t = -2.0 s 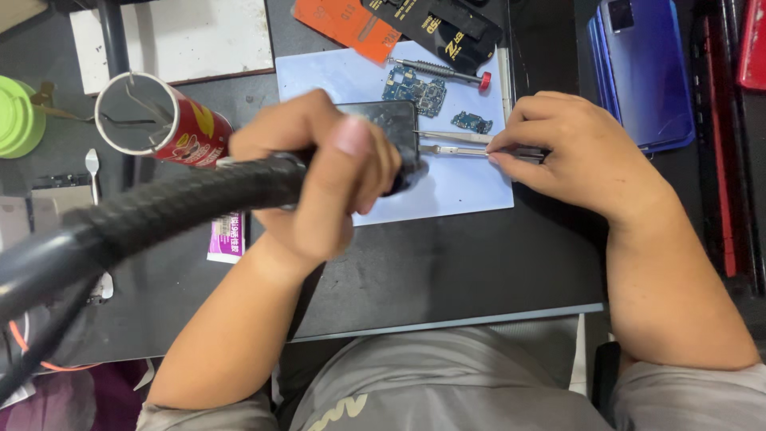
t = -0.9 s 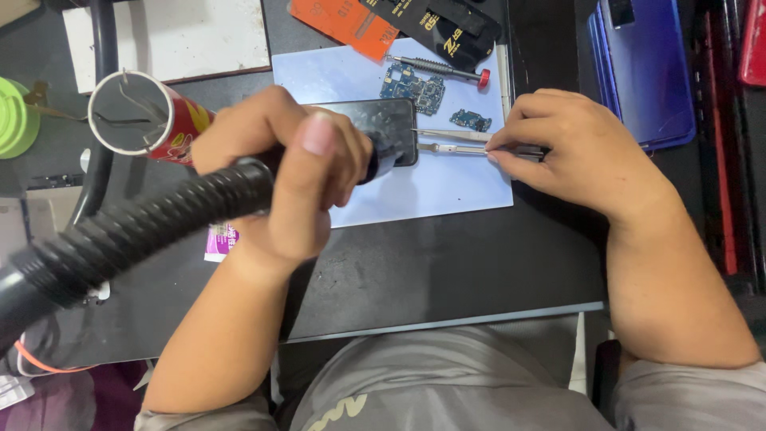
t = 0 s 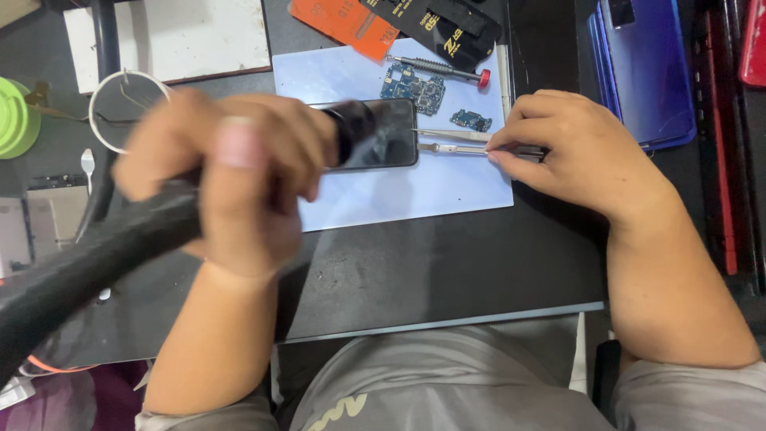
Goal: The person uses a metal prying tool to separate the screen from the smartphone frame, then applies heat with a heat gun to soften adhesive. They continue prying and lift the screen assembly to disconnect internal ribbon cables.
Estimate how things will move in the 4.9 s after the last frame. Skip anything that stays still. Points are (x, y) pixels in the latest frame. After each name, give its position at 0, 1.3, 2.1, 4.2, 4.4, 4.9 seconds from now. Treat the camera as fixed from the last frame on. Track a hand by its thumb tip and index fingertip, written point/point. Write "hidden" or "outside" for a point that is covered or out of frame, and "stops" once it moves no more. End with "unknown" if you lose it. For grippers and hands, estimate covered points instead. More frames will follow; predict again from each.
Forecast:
black heat gun with hose: (221, 186) (298, 231) (290, 214) (165, 6) stops
black smartphone with screen: (353, 135) (353, 135) (353, 135) (353, 135) (353, 135) (369, 153)
left hand: (238, 135)/(244, 169) (312, 197)/(314, 223) (306, 178)/(309, 204) unknown

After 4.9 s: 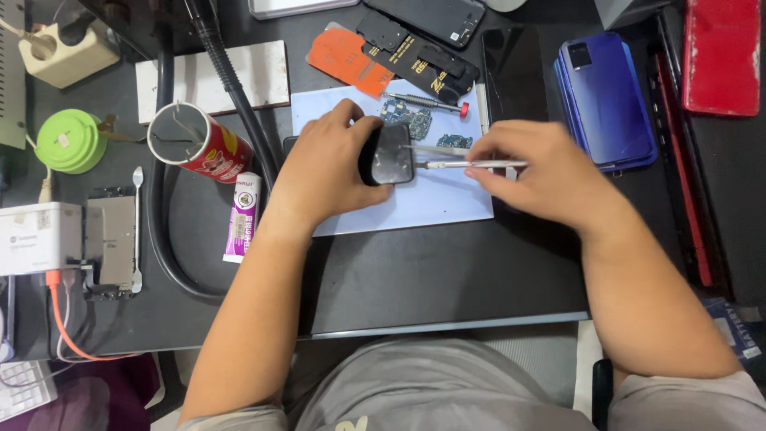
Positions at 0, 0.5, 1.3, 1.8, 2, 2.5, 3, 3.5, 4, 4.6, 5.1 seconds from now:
black smartphone with screen: (369, 156) (373, 153) (385, 165) (385, 164) (385, 164) (386, 152) (379, 123) (382, 136) (383, 136) stops
silver metal prying knife: (476, 164) (489, 148) (541, 122) (534, 126) (532, 127) (536, 127) (518, 78) (508, 70) (507, 73) (509, 73) (498, 83)
left hand: (384, 188)/(377, 124) (394, 188)/(376, 122) (417, 216)/(409, 127) (413, 219)/(416, 132) (412, 219)/(417, 132) (414, 203)/(401, 120) (413, 158)/(379, 86) (417, 170)/(402, 111) (417, 171)/(401, 115) (423, 180)/(401, 99) (421, 186)/(405, 105)
right hand: (473, 172)/(474, 158) (462, 154)/(454, 146) (508, 132)/(488, 153) (512, 130)/(487, 158) (512, 133)/(487, 159) (501, 130)/(486, 150) (484, 88)/(474, 102) (491, 70)/(480, 96) (488, 73)/(478, 98) (479, 94)/(480, 114) (478, 98)/(475, 118)

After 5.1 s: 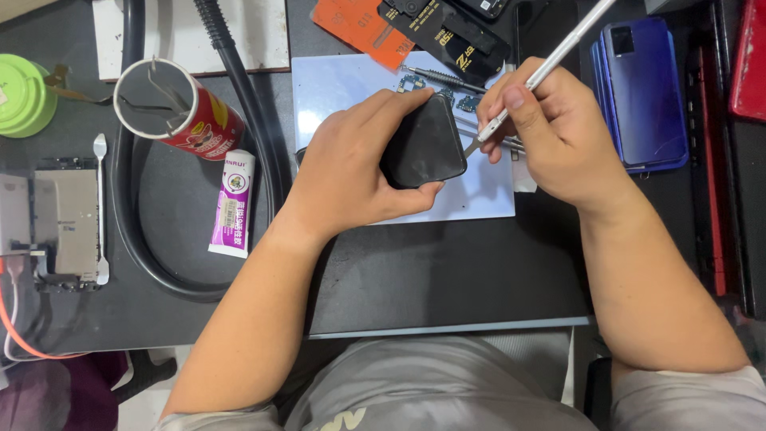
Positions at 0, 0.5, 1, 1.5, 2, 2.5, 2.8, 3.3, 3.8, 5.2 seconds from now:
black smartphone with screen: (409, 145) (411, 147) (410, 141) (406, 139) (403, 139) (403, 145) (402, 146) (403, 147) (402, 147) (389, 121)
silver metal prying knife: (539, 75) (528, 78) (535, 75) (534, 75) (533, 79) (546, 84) (558, 88) (567, 100) (568, 115) (557, 139)
left hand: (436, 188)/(427, 93) (434, 195)/(429, 98) (439, 186)/(426, 93) (434, 183)/(423, 97) (432, 181)/(424, 102) (428, 187)/(430, 112) (427, 188)/(426, 110) (429, 188)/(426, 111) (429, 188)/(427, 111) (443, 133)/(377, 86)
right hand: (514, 93)/(503, 113) (507, 94)/(494, 116) (520, 80)/(507, 109) (518, 78)/(496, 114) (520, 80)/(498, 115) (523, 91)/(502, 123) (521, 99)/(507, 126) (515, 115)/(507, 132) (522, 127)/(509, 137) (525, 135)/(507, 116)

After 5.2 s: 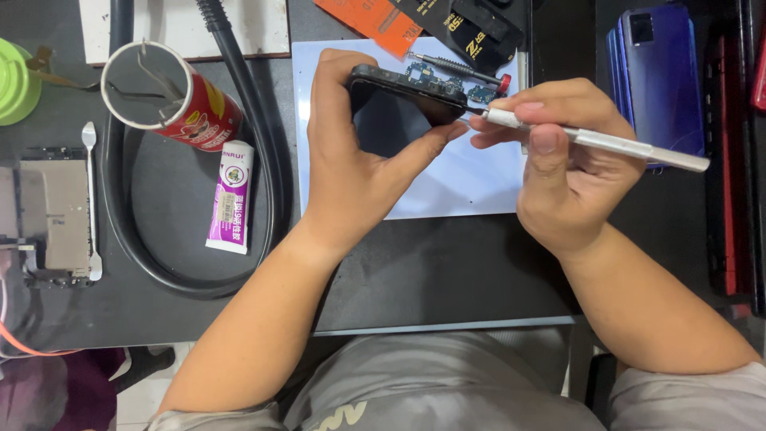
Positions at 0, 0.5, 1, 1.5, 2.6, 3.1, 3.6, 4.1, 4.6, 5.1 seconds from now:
black smartphone with screen: (399, 113) (388, 108) (386, 129) (385, 132) (385, 174) (390, 164) (398, 130) (397, 120) stops
silver metal prying knife: (580, 136) (551, 145) (561, 147) (560, 146) (568, 186) (571, 185) (577, 169) (580, 125) (577, 152) (556, 175)
left hand: (455, 126)/(387, 75) (439, 132)/(369, 82) (434, 144)/(363, 105) (430, 149)/(364, 109) (438, 155)/(362, 138) (444, 157)/(367, 125) (439, 151)/(372, 106) (439, 148)/(372, 96) (439, 143)/(370, 95) (445, 142)/(372, 94)
right hand: (545, 131)/(526, 110) (526, 141)/(506, 119) (529, 153)/(501, 137) (525, 156)/(499, 140) (518, 197)/(494, 190) (525, 186)/(501, 175) (533, 167)/(516, 142) (536, 133)/(511, 125) (526, 151)/(511, 127) (517, 170)/(513, 138)

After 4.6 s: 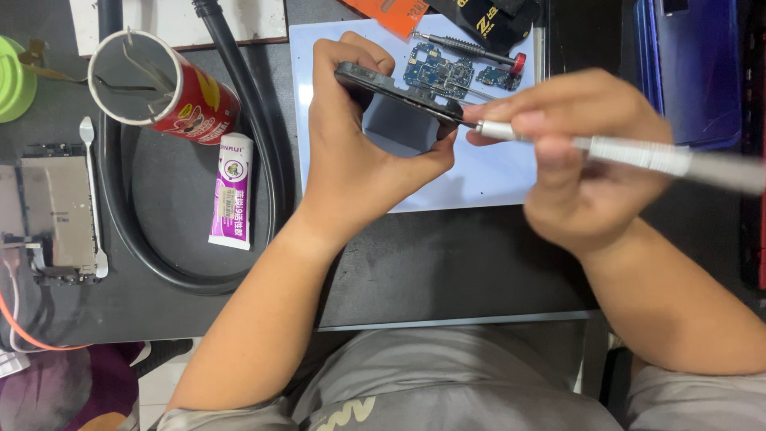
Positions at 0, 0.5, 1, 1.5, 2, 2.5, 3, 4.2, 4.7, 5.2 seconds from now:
black smartphone with screen: (400, 109) (403, 106) (405, 105) (409, 101) (408, 101) (407, 97) (409, 96) (420, 99) (417, 86) (415, 100)
silver metal prying knife: (610, 148) (584, 173) (593, 167) (615, 115) (616, 110) (601, 157) (587, 154) (605, 117) (611, 82) (590, 91)
left hand: (450, 134)/(374, 83) (456, 133)/(377, 82) (458, 134)/(380, 77) (455, 137)/(388, 73) (454, 138)/(390, 75) (460, 123)/(385, 75) (457, 136)/(386, 66) (427, 89)/(395, 70) (436, 101)/(392, 31) (445, 133)/(457, 50)
right hand: (551, 147)/(533, 118) (539, 168)/(534, 130) (526, 153)/(530, 124) (554, 124)/(537, 110) (554, 120)/(535, 114) (541, 146)/(541, 116) (538, 152)/(539, 118) (554, 113)/(537, 99) (560, 77)/(533, 66) (544, 90)/(516, 81)

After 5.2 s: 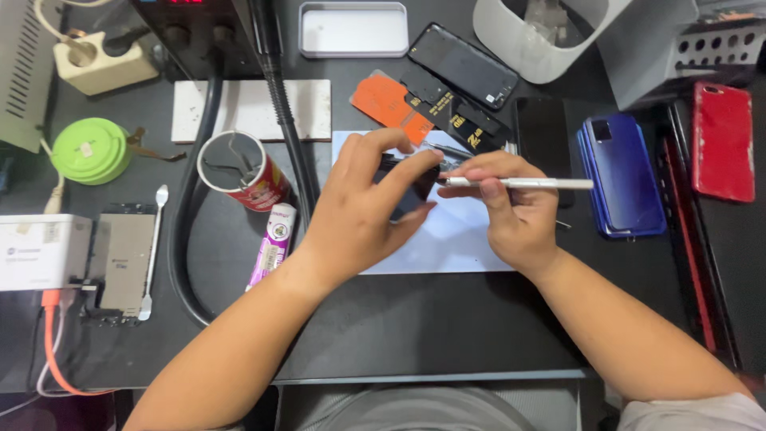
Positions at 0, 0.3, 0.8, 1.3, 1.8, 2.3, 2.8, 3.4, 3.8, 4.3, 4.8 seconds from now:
silver metal prying knife: (516, 183) (515, 182) (513, 181) (492, 188) (472, 188) (463, 184) (459, 181) stops
left hand: (428, 205)/(434, 154) (414, 206)/(432, 155) (412, 205)/(431, 151) (406, 201)/(425, 145) (408, 202)/(427, 150) (409, 212)/(431, 163) (405, 206)/(420, 150) (405, 207)/(424, 156) (416, 224)/(425, 162) (418, 225)/(426, 164) (421, 218)/(425, 160)
right hand: (488, 181)/(471, 176) (488, 180)/(471, 175) (486, 179)/(477, 168) (503, 169)/(504, 140) (460, 191)/(457, 168) (457, 188)/(467, 176) (451, 185)/(459, 174) (453, 186)/(464, 176) (451, 182)/(463, 172) stops

